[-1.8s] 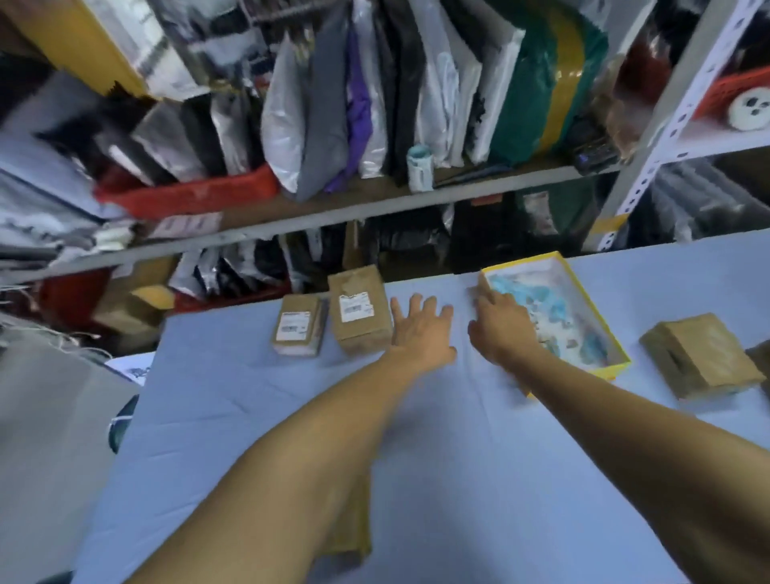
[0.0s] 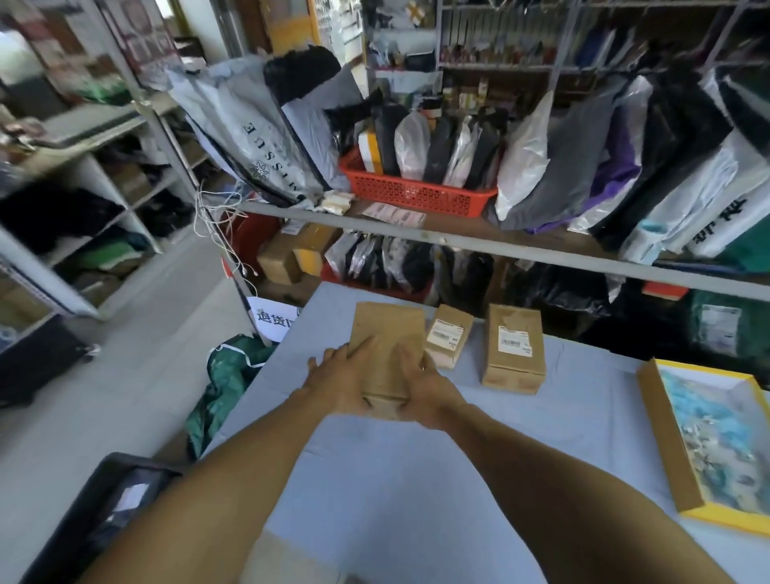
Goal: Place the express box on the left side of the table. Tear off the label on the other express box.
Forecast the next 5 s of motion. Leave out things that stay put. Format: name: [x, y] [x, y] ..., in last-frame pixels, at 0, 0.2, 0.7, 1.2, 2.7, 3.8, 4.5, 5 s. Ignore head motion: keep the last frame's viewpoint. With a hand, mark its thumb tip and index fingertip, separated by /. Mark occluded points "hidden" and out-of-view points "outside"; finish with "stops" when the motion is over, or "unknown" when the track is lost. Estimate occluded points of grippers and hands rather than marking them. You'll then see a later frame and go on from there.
large brown cardboard box with yellow tape: [386, 352] [367, 310] [352, 306] [353, 310] [348, 316] stops
medium brown cardboard express box: [515, 348] [515, 348] [515, 348] [515, 348] [514, 342] [460, 523] stops
white barcode shipping label: [515, 342] [515, 342] [515, 342] [515, 342] [516, 342] [457, 535] stops
left hand: [374, 405]/[374, 332] [345, 354]/[355, 293] [327, 332]/[338, 294] [338, 327]/[349, 290] [507, 374]/[505, 328] [433, 581]/[443, 509] [454, 564]/[448, 483] [460, 573]/[444, 485]
right hand: [397, 409]/[400, 346] [369, 355]/[377, 302] [347, 334]/[368, 302] [368, 348]/[378, 309] [528, 376]/[531, 336] outside/[483, 530] [478, 541]/[473, 519] [476, 543]/[474, 526]

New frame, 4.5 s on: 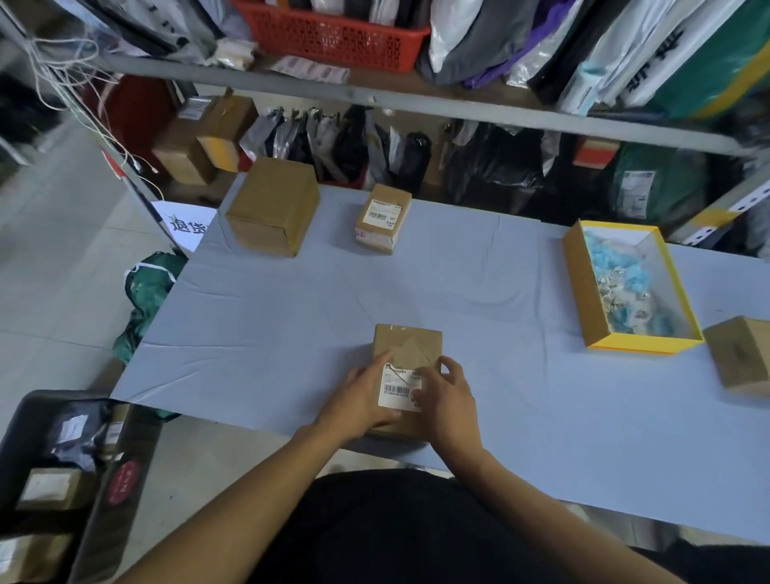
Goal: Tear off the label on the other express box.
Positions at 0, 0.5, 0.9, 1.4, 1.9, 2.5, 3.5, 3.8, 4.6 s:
right hand: [421, 389]/[416, 373] [420, 391]/[417, 379] [426, 390]/[415, 375] [417, 393]/[413, 392] [405, 401]/[413, 372] [404, 404]/[403, 387] [410, 382]/[409, 374] [414, 371]/[411, 379] [428, 360]/[425, 374]

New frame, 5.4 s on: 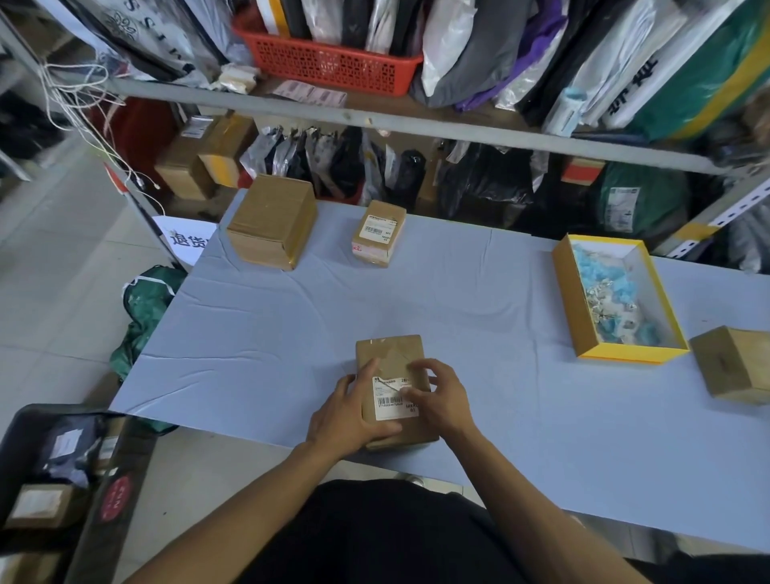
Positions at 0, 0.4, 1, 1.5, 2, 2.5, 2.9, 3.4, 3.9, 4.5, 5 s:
left hand: [401, 424]/[376, 356] [401, 423]/[374, 354] [395, 430]/[376, 347] [391, 428]/[378, 344] [393, 426]/[377, 345] [391, 428]/[377, 344] [390, 429]/[377, 343] [391, 427]/[376, 343] [391, 425]/[375, 342] stops
right hand: [402, 390]/[409, 368] [396, 382]/[399, 387] [401, 385]/[404, 369] [395, 379]/[403, 384] [398, 387]/[405, 364] [396, 379]/[402, 376] [391, 384]/[398, 384] [393, 378]/[406, 384] stops

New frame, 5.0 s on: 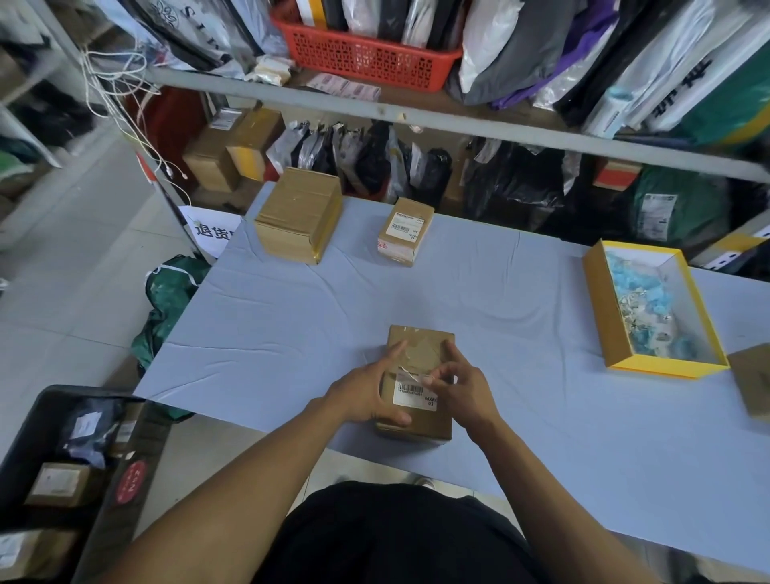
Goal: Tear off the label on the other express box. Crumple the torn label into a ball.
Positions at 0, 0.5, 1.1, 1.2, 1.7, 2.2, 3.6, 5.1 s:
medium brown cardboard express box: [417, 382] [417, 381] [417, 381] [416, 382] [417, 382] [417, 382] [430, 354] [431, 354]
white barcode shipping label: [415, 390] [414, 390] [415, 389] [415, 388] [416, 387] [417, 386] [443, 341] [467, 272]
left hand: [413, 423]/[406, 339] [412, 421]/[406, 339] [413, 422]/[406, 339] [413, 422]/[406, 340] [412, 422]/[405, 340] [410, 424]/[404, 341] [427, 388]/[417, 314] [425, 365]/[433, 295]
right hand: [423, 376]/[431, 384] [424, 380]/[432, 388] [425, 376]/[432, 383] [427, 376]/[433, 384] [429, 376]/[435, 384] [431, 375]/[434, 383] [452, 334]/[454, 344] [432, 362]/[462, 290]

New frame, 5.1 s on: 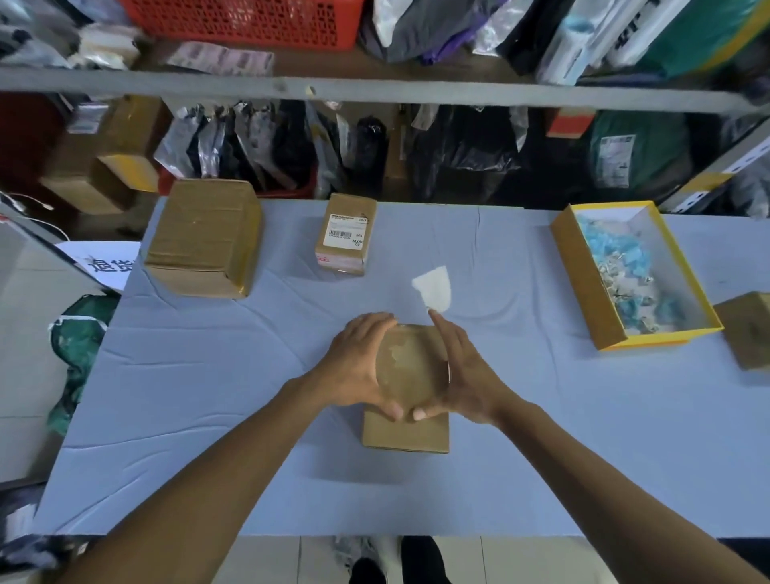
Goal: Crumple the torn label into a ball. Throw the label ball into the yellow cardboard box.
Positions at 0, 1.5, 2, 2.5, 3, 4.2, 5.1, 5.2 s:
white barcode shipping label: [433, 289] [418, 305] [398, 273] [377, 294] [394, 275] [418, 243] [430, 235] [428, 236]
left hand: [403, 417]/[396, 321] [368, 335]/[378, 323] [385, 274]/[389, 276] [394, 279]/[406, 278] [397, 266]/[404, 253] [426, 255]/[413, 253] [434, 233]/[422, 228] [436, 235]/[424, 232]
right hand: [412, 415]/[431, 311] [421, 350]/[416, 309] [416, 258]/[411, 260] [427, 259]/[413, 261] [399, 277]/[414, 251] [452, 232]/[428, 240] [437, 226]/[435, 223] [436, 228]/[434, 235]

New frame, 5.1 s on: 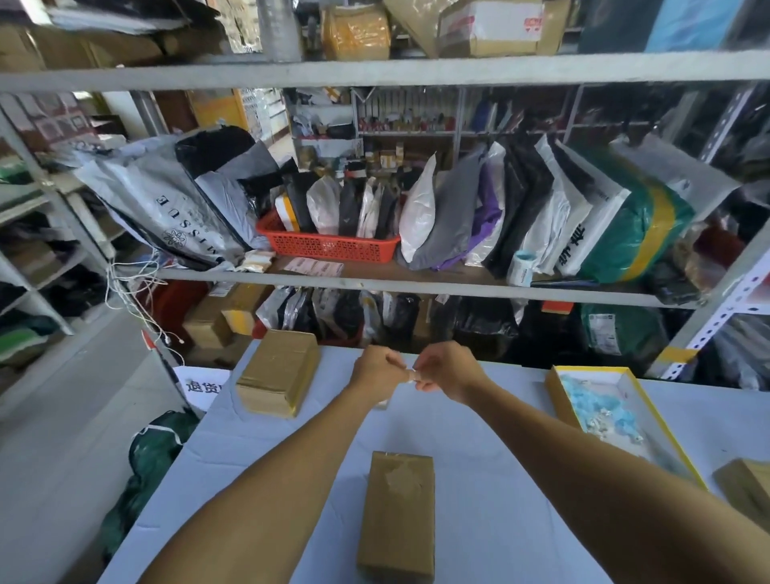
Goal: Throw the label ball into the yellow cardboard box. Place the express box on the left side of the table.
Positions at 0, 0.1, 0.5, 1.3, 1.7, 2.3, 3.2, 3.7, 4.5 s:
medium brown cardboard express box: [397, 515] [397, 515] [397, 515] [397, 515] [397, 515] [397, 515] [397, 515] [400, 515] [381, 486]
left hand: [414, 375]/[406, 371] [416, 376]/[410, 374] [422, 360]/[414, 365] [623, 396]/[630, 403] [655, 390]/[660, 397] [667, 389]/[667, 390] [522, 407]/[510, 370] [383, 532]/[374, 459] [374, 560]/[366, 454]
right hand: [418, 371]/[418, 369] [419, 372]/[418, 376] [447, 372]/[445, 368] [680, 419]/[673, 420] [687, 403]/[682, 403] [685, 395]/[678, 393] [561, 392]/[555, 392] [446, 518]/[440, 471] [371, 548]/[389, 457]

